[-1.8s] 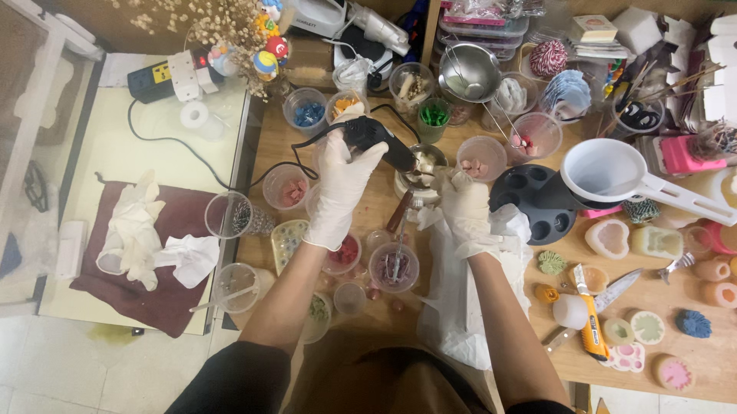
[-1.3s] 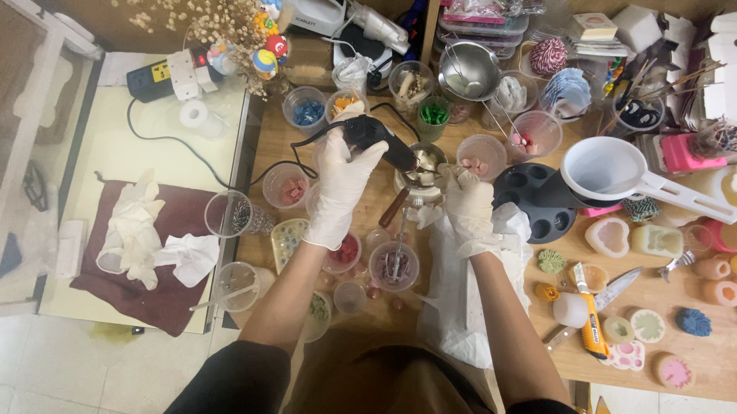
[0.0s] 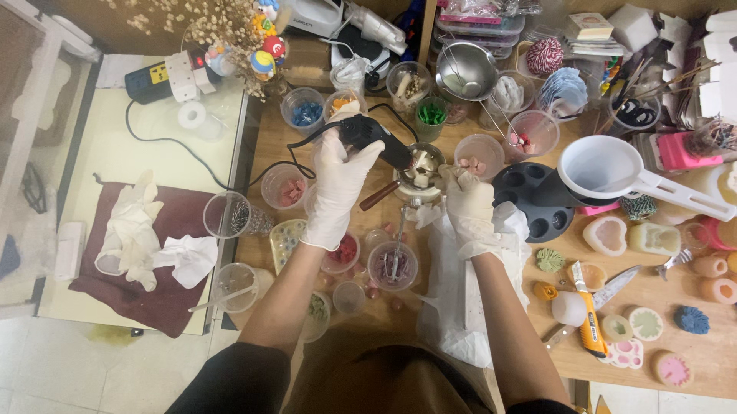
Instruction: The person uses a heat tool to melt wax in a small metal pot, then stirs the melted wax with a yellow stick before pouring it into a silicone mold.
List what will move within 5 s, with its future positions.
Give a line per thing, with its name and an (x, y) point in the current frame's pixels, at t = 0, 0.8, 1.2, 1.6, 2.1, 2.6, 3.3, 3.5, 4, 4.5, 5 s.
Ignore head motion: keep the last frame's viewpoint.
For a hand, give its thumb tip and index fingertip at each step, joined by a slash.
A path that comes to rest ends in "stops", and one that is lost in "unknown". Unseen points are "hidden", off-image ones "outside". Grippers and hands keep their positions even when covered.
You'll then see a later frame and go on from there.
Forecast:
right hand: (447, 173)/(446, 170) (457, 192)/(456, 189) (451, 185)/(451, 179) (438, 190)/(434, 183) (445, 192)/(442, 183) (449, 190)/(447, 184) (448, 191)/(445, 185) (447, 192)/(446, 187) (452, 194)/(452, 188) (453, 195)/(454, 191) (456, 194)/(457, 193)

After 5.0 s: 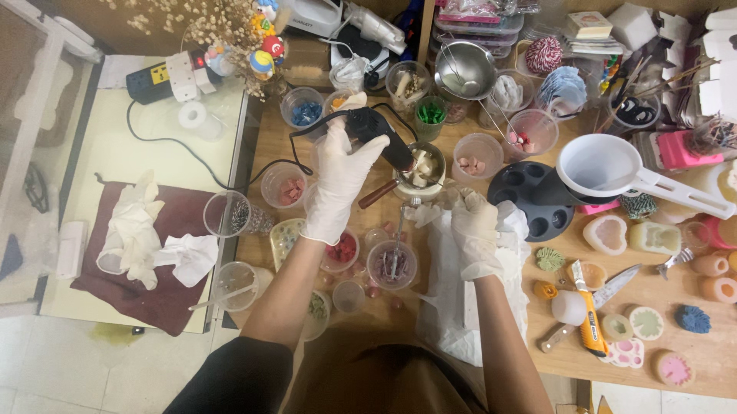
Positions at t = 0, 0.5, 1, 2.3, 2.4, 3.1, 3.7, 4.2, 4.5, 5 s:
thin stirring stick: (441, 185) (438, 181) (433, 176) (423, 173) (425, 175) (424, 175) (421, 176) (440, 169) (441, 167) (436, 173)
right hand: (455, 194)/(457, 192) (447, 191)/(450, 188) (436, 177)/(436, 173) (429, 172)/(426, 172) (428, 174)/(425, 173) (431, 176)/(428, 177) (430, 182)/(428, 180) (456, 166)/(457, 167) (459, 172)/(459, 162) (451, 175)/(447, 168)

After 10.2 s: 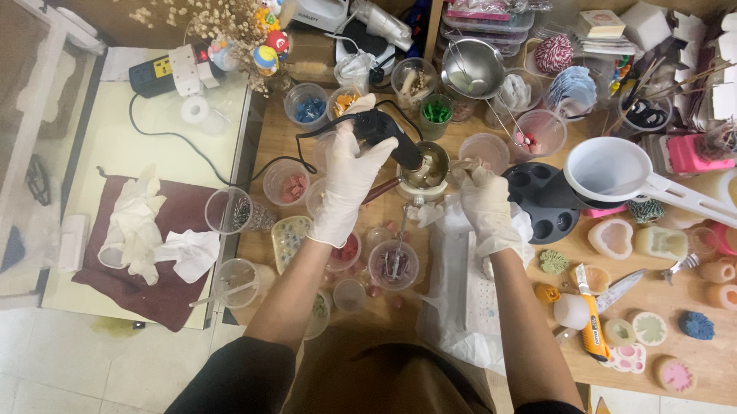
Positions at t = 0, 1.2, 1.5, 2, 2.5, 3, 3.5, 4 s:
thin stirring stick: (447, 171) (439, 176) (437, 172) (434, 173) (435, 172) (443, 171) (452, 176) (446, 187)
right hand: (458, 172)/(463, 171) (455, 178)/(450, 174) (451, 177)/(445, 169) (440, 177)/(438, 174) (444, 173)/(443, 167) (457, 169)/(452, 165) (471, 174)/(467, 171) (458, 183)/(456, 176)

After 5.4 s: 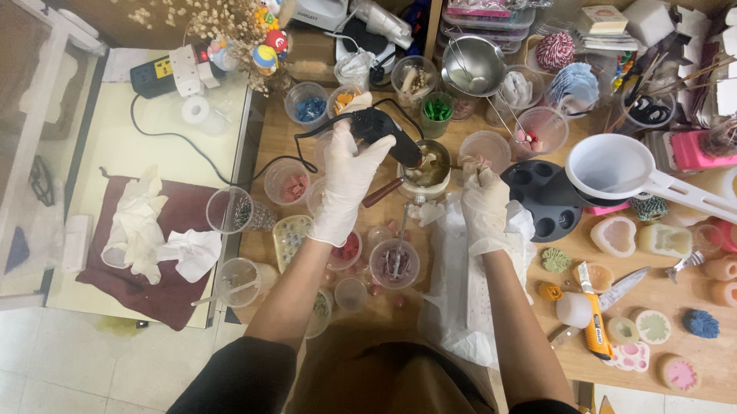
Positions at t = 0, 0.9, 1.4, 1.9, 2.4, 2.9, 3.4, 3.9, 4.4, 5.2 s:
left hand: (392, 141)/(368, 100) (392, 141)/(367, 101) (392, 143)/(369, 101) (393, 142)/(369, 101) (392, 144)/(368, 102) (395, 143)/(374, 103) (401, 145)/(380, 107) (400, 143)/(382, 112) stops

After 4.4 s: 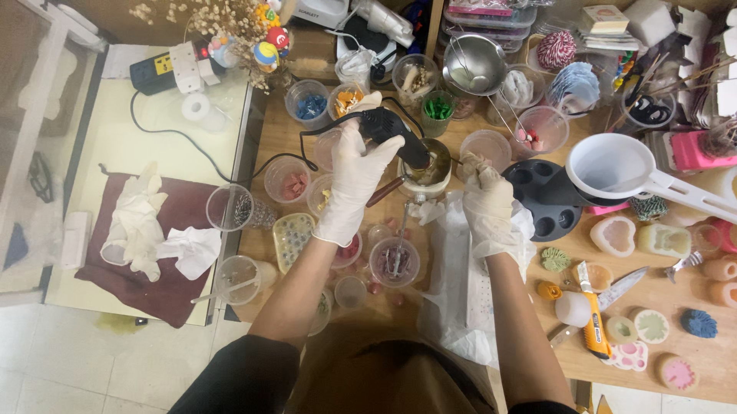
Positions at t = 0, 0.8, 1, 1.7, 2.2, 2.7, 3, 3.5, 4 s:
thin stirring stick: (454, 161) (450, 165) (451, 165) (450, 164) (456, 169) (450, 157) (453, 167) (448, 150) (453, 179)
right hand: (472, 168)/(468, 159) (465, 173)/(462, 159) (464, 168)/(464, 157) (468, 168)/(464, 153) (478, 161)/(473, 163) (465, 160)/(464, 154) (469, 161)/(472, 161) (463, 147)/(461, 144) (459, 184)/(462, 180)

